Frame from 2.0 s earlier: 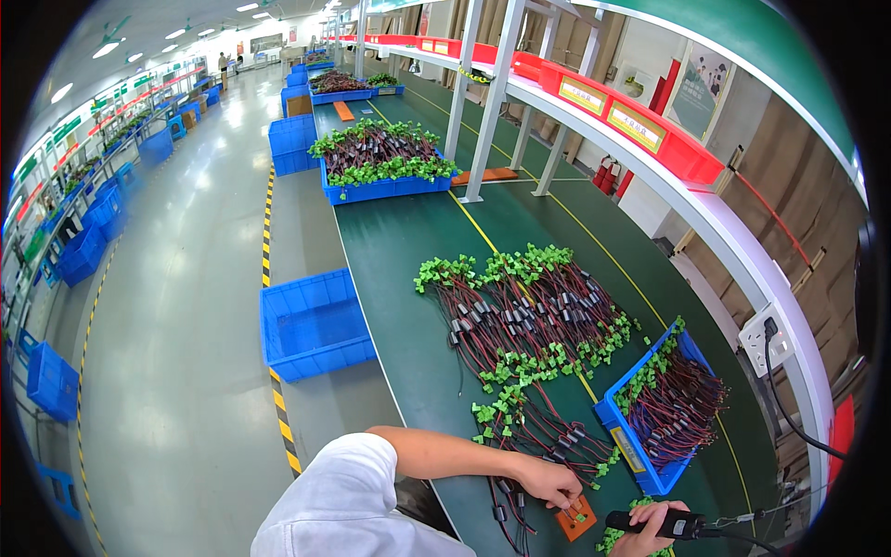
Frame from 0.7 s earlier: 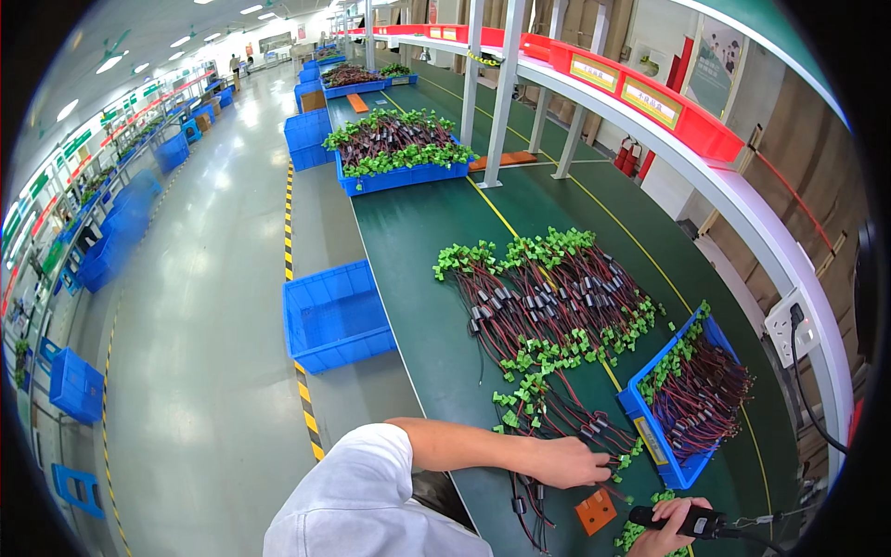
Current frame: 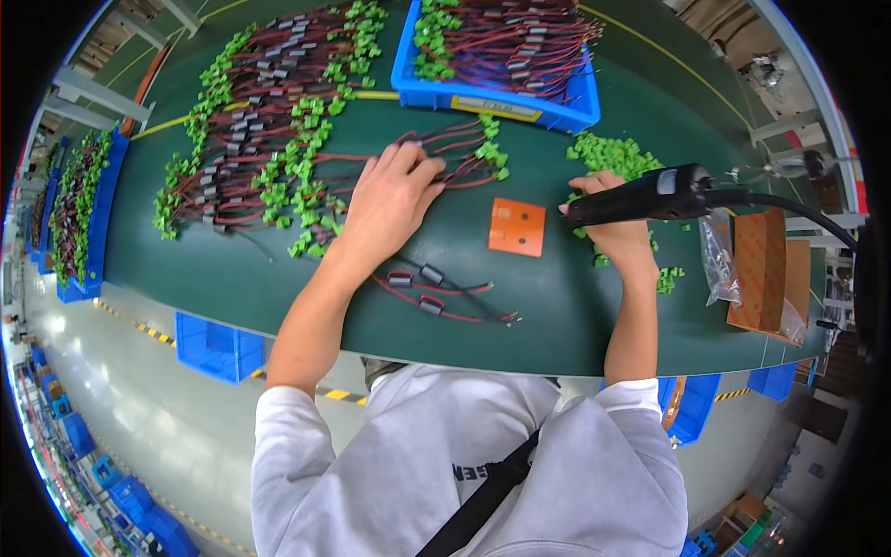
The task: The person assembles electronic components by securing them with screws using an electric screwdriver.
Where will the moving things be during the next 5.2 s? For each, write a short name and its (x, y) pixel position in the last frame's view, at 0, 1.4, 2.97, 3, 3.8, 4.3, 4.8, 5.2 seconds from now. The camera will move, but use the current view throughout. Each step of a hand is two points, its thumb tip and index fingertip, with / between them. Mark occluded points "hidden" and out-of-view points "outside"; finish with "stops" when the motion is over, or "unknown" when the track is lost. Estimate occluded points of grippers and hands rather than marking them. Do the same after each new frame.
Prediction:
black electric screwdriver: (640, 198) (621, 253) stops
red and black cable with ferrite core: (414, 170) (412, 188) stops
red and black cable with ferrite core: (432, 274) (413, 243) (432, 243) stops
small green terminal connector: hidden (545, 196) (534, 212) (533, 212) (529, 217) (523, 219) stops
left hand: (439, 187)/(440, 169) (472, 240)/(488, 225) (491, 230)/(490, 231) (492, 230)/(490, 230) (494, 233)/(493, 230) (494, 234)/(491, 233) (488, 232)/(485, 232) (488, 228)/(483, 230)
right hand: (575, 201)/(581, 183) (541, 203)/(530, 188) (533, 221)/(530, 202) (533, 222)/(529, 202) (531, 225)/(525, 206) (525, 226)/(521, 207) stops

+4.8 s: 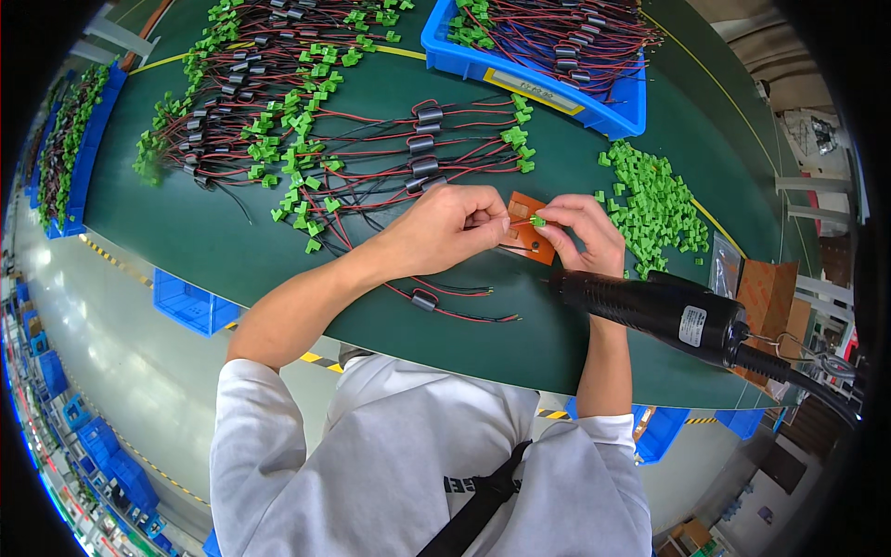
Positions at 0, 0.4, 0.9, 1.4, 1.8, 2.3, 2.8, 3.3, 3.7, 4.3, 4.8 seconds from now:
black electric screwdriver: (659, 312) (659, 312) (659, 312) (659, 312) (676, 291) (624, 244) (591, 234) (575, 236) (606, 200) (660, 246) (738, 276)
red and black cable with ferrite core: (433, 234) (432, 231) (430, 233) (426, 235) (428, 233) (432, 236) (432, 235) (433, 239) (437, 226) (436, 227) (424, 211)
small green terminal connector: (537, 221) (536, 218) (526, 225) (510, 233) (511, 232) (512, 232) (511, 232) (512, 235) (518, 225) (513, 216) (508, 208)
left hand: (499, 229)/(496, 228) (500, 224)/(494, 225) (496, 229)/(489, 230) (487, 230)/(484, 222) (488, 229)/(482, 225) (490, 227)/(483, 223) (490, 227)/(481, 224) (492, 230)/(483, 227) (495, 220)/(486, 217) (493, 222)/(484, 218) (480, 233)/(482, 209)
right hand: (541, 226)/(544, 212) (539, 223)/(544, 207) (532, 230)/(535, 215) (517, 241)/(519, 227) (688, 306)/(715, 226) (612, 221)/(636, 193) (596, 211)/(622, 198) (592, 214)/(615, 195) (604, 197)/(630, 177) (552, 190)/(571, 183) (586, 164)/(627, 143)

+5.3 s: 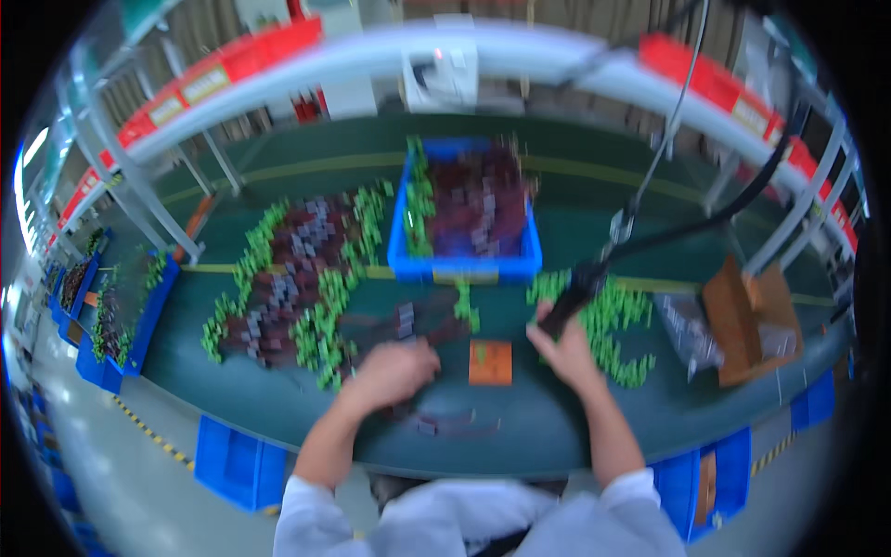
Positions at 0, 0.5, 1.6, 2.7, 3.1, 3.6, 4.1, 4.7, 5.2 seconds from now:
black electric screwdriver: (571, 299) (549, 341) stops
red and black cable with ferrite core: (400, 363) (404, 344) (415, 345) stops
red and black cable with ferrite core: (402, 411) (402, 411) (424, 369) (419, 369) (419, 371) (419, 372) stops
small green terminal connector: hidden hidden hidden (498, 347) (494, 354) (495, 354) (493, 357) (492, 360) (477, 370)
left hand: (429, 377)/(432, 369) (431, 364)/(429, 353) (466, 367)/(465, 363) (465, 367)/(465, 362) (465, 369)/(463, 369) stops
right hand: (532, 332)/(543, 308) (544, 362)/(547, 342) (501, 342)/(498, 340) (497, 359)/(489, 341) (494, 360)/(487, 346) (496, 358)/(493, 348) (494, 360)/(492, 349) (493, 365)/(491, 353) (480, 376)/(484, 364)

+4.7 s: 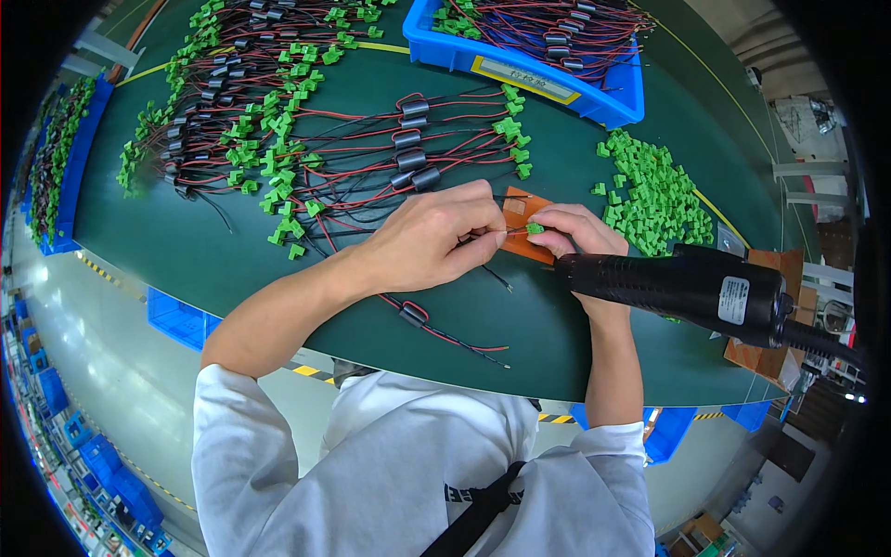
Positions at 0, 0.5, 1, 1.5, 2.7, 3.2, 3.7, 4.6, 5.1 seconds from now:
black electric screwdriver: (677, 288) (677, 288) (677, 288) (665, 243) (638, 226) (635, 220) (633, 211) (681, 334) (681, 334)
red and black cable with ferrite core: (426, 245) (421, 244) (420, 238) (420, 240) (422, 242) (423, 242) (421, 238) (400, 169) (406, 145)
small green terminal connector: (535, 228) (507, 235) (509, 230) (508, 230) (510, 231) (509, 232) (507, 230) (498, 217) (497, 165)
left hand: (492, 240)/(491, 237) (485, 234)/(481, 229) (484, 231)/(477, 224) (486, 228)/(476, 220) (486, 229)/(477, 225) (486, 230)/(475, 226) (486, 225)/(477, 218) (396, 178)/(416, 132) (430, 173)/(446, 159)
right hand: (533, 235)/(538, 219) (507, 243)/(520, 230) (537, 238)/(549, 200) (620, 217)/(670, 167) (593, 192)/(626, 165) (584, 182)/(614, 166) (583, 169)/(595, 160) (606, 248)/(624, 242) (616, 243)/(628, 235)

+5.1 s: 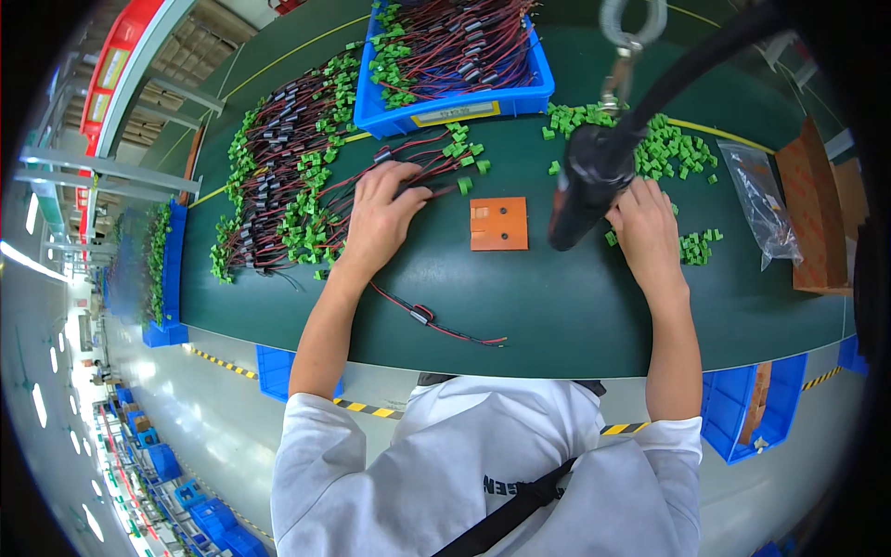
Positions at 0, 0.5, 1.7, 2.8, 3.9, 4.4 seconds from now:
red and black cable with ferrite core: (394, 195) (389, 214) stops
red and black cable with ferrite core: (422, 315) (411, 299) (416, 247) (411, 250) stops
left hand: (424, 209)/(428, 194) (461, 304)/(464, 293) (473, 235)/(473, 225) (468, 237)/(468, 234) (467, 245)/(473, 240) (465, 241)/(468, 243)
right hand: (609, 207)/(615, 194) (591, 166)/(581, 154) (491, 221)/(495, 210) (495, 229)/(493, 219) (516, 219)/(505, 202) (507, 229)/(499, 211)

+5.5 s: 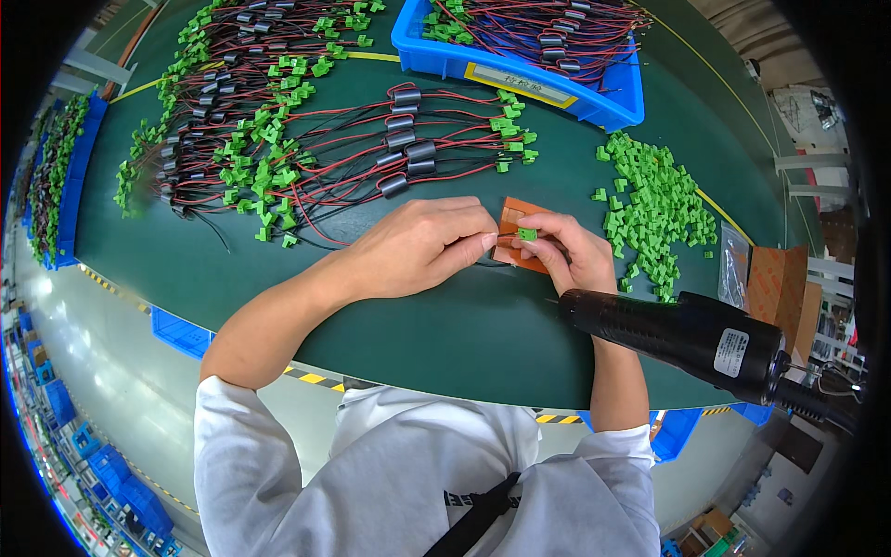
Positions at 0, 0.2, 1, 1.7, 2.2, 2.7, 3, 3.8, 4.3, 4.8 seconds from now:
black electric screwdriver: (677, 334) (677, 334) (677, 334) (677, 334) (657, 257) (638, 250) (634, 246) (637, 235) (625, 224) (687, 245)
small green terminal connector: (526, 234) (525, 236) (508, 243) (506, 243) (510, 242) (509, 243) (510, 243) (510, 243) (505, 242) (496, 261)
left hand: (489, 244)/(482, 241) (490, 246)/(485, 241) (482, 246)/(473, 240) (486, 246)/(475, 241) (485, 239)/(476, 233) (487, 238)/(478, 231) (488, 237)/(473, 233) (484, 238)/(478, 232) (483, 238)/(479, 230) (467, 267)/(465, 253)
right hand: (527, 242)/(523, 220) (527, 243)/(523, 220) (511, 254)/(516, 235) (668, 280)/(645, 198) (622, 228)/(661, 189) (601, 219)/(631, 202) (588, 210)/(618, 201) (595, 203)/(622, 186) (552, 197)/(587, 181) (658, 176)/(609, 144)

